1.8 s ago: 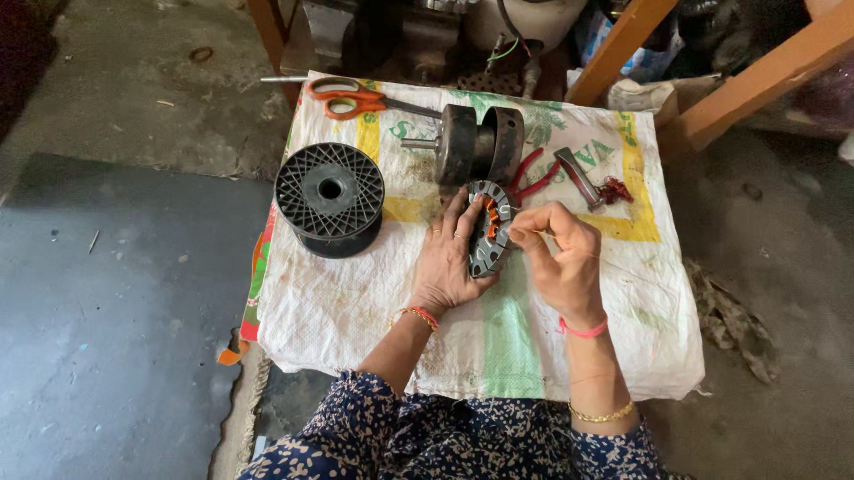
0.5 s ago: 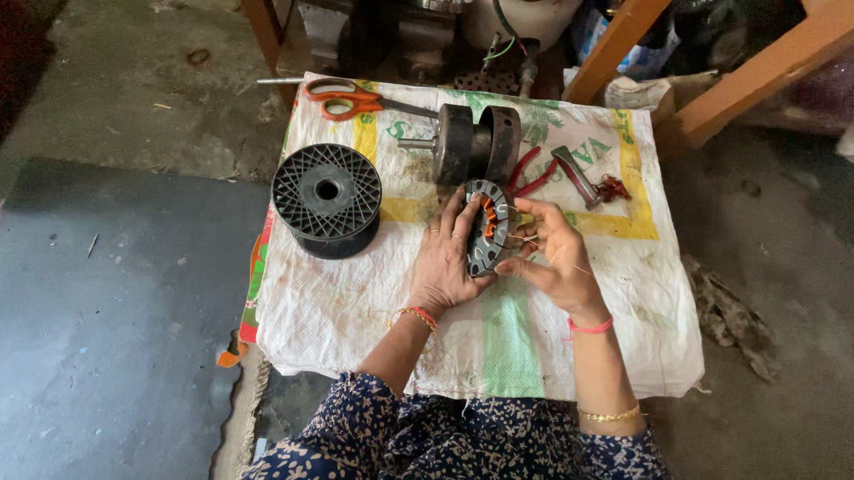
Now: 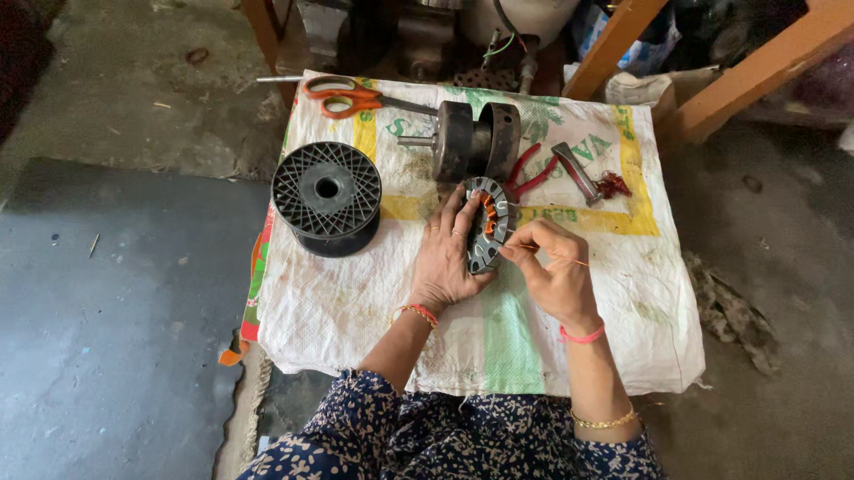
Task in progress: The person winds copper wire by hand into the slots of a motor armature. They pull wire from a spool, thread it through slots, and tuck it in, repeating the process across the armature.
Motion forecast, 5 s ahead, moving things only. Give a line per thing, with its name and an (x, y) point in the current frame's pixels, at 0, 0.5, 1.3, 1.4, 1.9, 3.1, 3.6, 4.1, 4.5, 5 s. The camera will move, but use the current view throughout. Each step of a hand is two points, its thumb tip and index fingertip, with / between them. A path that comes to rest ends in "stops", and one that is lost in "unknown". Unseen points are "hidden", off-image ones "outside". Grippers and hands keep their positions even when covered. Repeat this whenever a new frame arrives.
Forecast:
thin copper wire strand: (523, 248) (538, 250) (529, 207) (527, 214) (577, 227) (531, 236) (559, 206) (578, 222) (523, 244) (517, 227)
right hand: (505, 245)/(516, 246) (526, 252)/(537, 252) (554, 186)/(557, 194) (547, 210)/(551, 214) (593, 238)/(601, 215) (544, 213)/(547, 219) (587, 170)/(592, 178) (604, 182)/(608, 195) (566, 261)/(573, 195) (503, 241)/(511, 213)

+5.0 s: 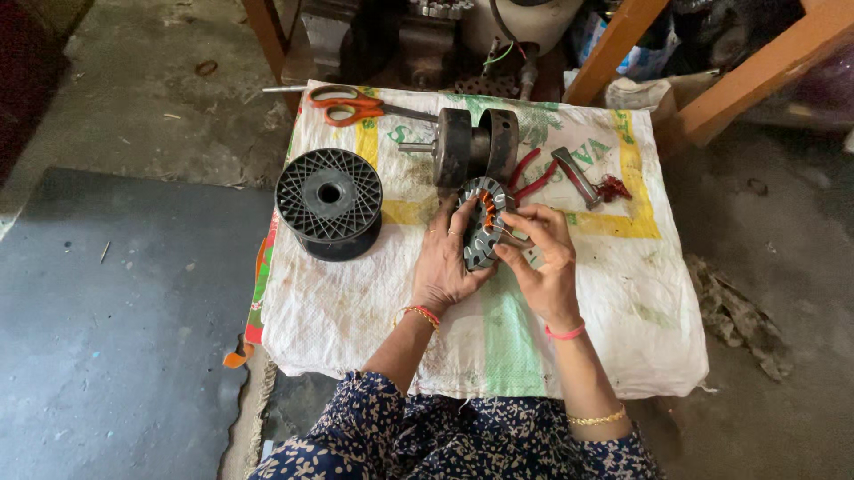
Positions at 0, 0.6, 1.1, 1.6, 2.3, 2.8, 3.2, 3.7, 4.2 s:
thin copper wire strand: (512, 232) (514, 239) (524, 240) (523, 203) (543, 233) (502, 235) (514, 239) (525, 198) (567, 247)
right hand: (499, 246)/(507, 218) (515, 237)/(520, 236) (531, 238)/(534, 239) (565, 186)/(563, 191) (563, 243)/(568, 205) (499, 237)/(503, 231) (524, 243)/(523, 239) (563, 173)/(558, 185) (597, 243)/(590, 244)

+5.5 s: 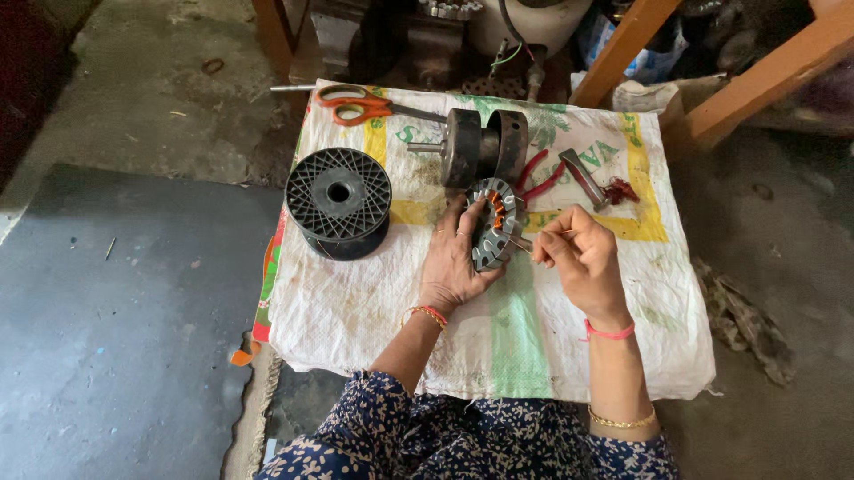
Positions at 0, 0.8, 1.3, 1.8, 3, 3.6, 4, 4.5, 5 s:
thin copper wire strand: (536, 239) (579, 208) (527, 207) (526, 202) (579, 227) (506, 220) (535, 224) (567, 195) (591, 226)
right hand: (543, 229)/(548, 237) (631, 185)/(627, 195) (529, 216)/(530, 203) (535, 185)/(538, 191) (624, 202)/(621, 204) (507, 222)/(509, 217) (552, 217)/(544, 221) (595, 181)/(577, 196) (644, 215)/(616, 230)

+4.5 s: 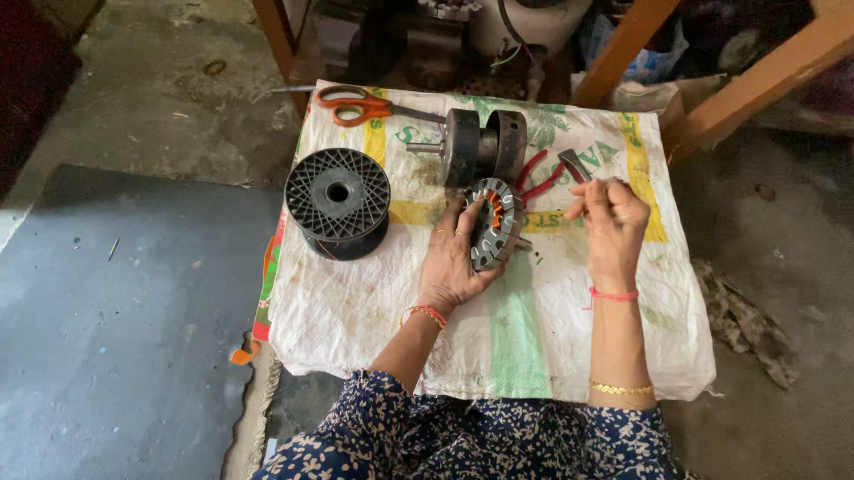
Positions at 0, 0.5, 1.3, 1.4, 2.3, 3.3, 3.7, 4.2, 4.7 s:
thin copper wire strand: (567, 195) (590, 225) (533, 204) (527, 203) (530, 228) (567, 210) (523, 229) stops
right hand: (595, 180)/(577, 196) (644, 214)/(616, 229) (536, 212)/(539, 201) (532, 202)/(532, 206) (553, 199)/(554, 212) (605, 189)/(584, 183) (527, 232)/(527, 226) (531, 223)/(531, 233) (529, 225)/(533, 234)

